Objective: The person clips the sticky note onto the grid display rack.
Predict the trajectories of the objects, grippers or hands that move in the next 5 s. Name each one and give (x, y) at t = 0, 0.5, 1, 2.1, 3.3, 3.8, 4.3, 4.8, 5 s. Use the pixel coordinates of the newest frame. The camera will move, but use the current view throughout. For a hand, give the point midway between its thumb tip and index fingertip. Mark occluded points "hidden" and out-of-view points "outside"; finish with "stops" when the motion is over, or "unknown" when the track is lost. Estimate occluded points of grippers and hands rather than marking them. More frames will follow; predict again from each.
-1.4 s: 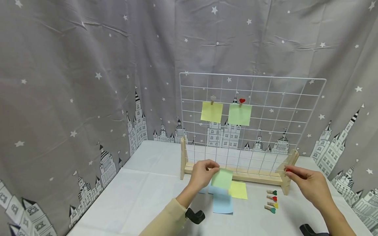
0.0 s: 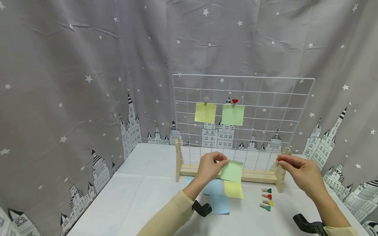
light green sticky note: (232, 170) (239, 167) (245, 157) (255, 132) (260, 123) (262, 120) stops
wooden clip with red heart: (276, 161) (277, 157) (271, 143) (271, 125) (268, 113) (268, 109) (267, 105) stops
left hand: (221, 160) (227, 156) (233, 146) (243, 124) (245, 114) (246, 110) stops
right hand: (271, 159) (269, 154) (266, 141) (265, 125) (263, 111) (262, 107) (261, 103) (257, 103) (256, 104)

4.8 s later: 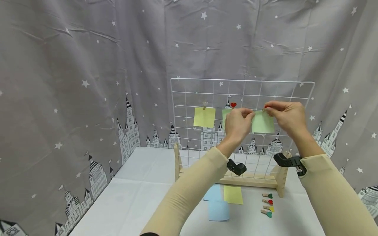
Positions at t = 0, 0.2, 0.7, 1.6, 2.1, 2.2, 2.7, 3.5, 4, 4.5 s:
left hand: (247, 113) (247, 112) (247, 113) (242, 117) (234, 119) (230, 120) (222, 127) (215, 132) (208, 137) (201, 142)
right hand: (257, 107) (256, 107) (255, 107) (257, 103) (260, 106) (261, 108) (260, 118) (254, 129) (251, 136) (252, 143)

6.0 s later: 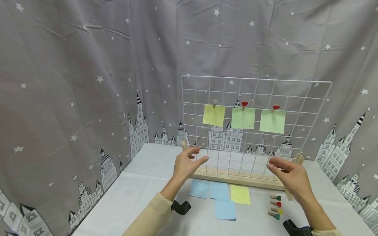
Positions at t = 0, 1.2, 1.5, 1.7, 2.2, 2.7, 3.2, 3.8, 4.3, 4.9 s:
left hand: (197, 152) (189, 164) (189, 167) (189, 169) (189, 173) (189, 177) (188, 178) (187, 180) stops
right hand: (262, 161) (263, 172) (263, 176) (263, 178) (264, 180) (265, 181) (266, 184) (268, 189) (268, 192) (268, 197)

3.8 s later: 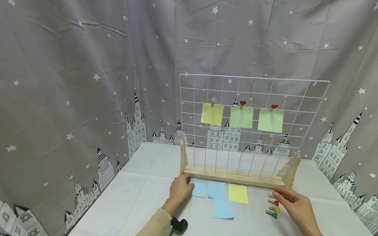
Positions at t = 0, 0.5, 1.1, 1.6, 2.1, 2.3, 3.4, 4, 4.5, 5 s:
light blue sticky note: (197, 188) (197, 188) (197, 187) (197, 187) (197, 186) (196, 186) (197, 183) (197, 180) stops
left hand: (185, 180) (186, 181) (185, 181) (185, 179) (184, 178) (184, 177) (184, 173) (184, 170) (184, 170) (184, 167)
right hand: (266, 188) (266, 191) (266, 196) (267, 201) (267, 203) (266, 204) (266, 209) (265, 213) (264, 214) (263, 211)

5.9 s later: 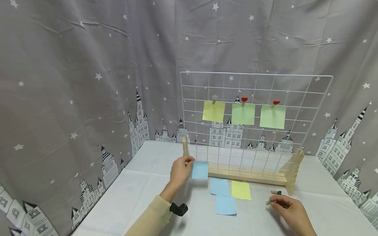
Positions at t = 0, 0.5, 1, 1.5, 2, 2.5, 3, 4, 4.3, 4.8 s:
light blue sticky note: (200, 170) (199, 170) (200, 169) (201, 166) (201, 163) (201, 161) (201, 158) (201, 152) (201, 150) (203, 147)
wooden clip with teal heart: (269, 202) (266, 195) (259, 185) (251, 179) (243, 173) (238, 169) (230, 165) (218, 156) (215, 152) (212, 150)
left hand: (187, 160) (186, 160) (187, 159) (187, 157) (187, 154) (187, 152) (187, 148) (188, 143) (187, 141) (189, 138)
right hand: (262, 201) (256, 191) (251, 183) (243, 176) (235, 172) (231, 167) (224, 163) (212, 155) (209, 151) (206, 148)

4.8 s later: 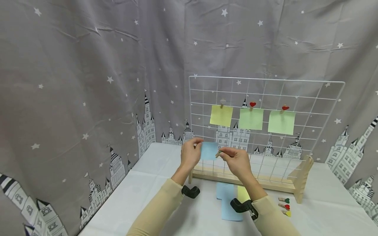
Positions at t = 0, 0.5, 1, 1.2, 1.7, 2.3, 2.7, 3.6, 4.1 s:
wooden clip with teal heart: (219, 153) (217, 148) (214, 144) (214, 142) (214, 139) (212, 137) (211, 137) stops
right hand: (212, 151) (211, 146) (209, 141) (208, 140) (207, 137) (205, 134) (204, 134) (201, 134) (201, 135)

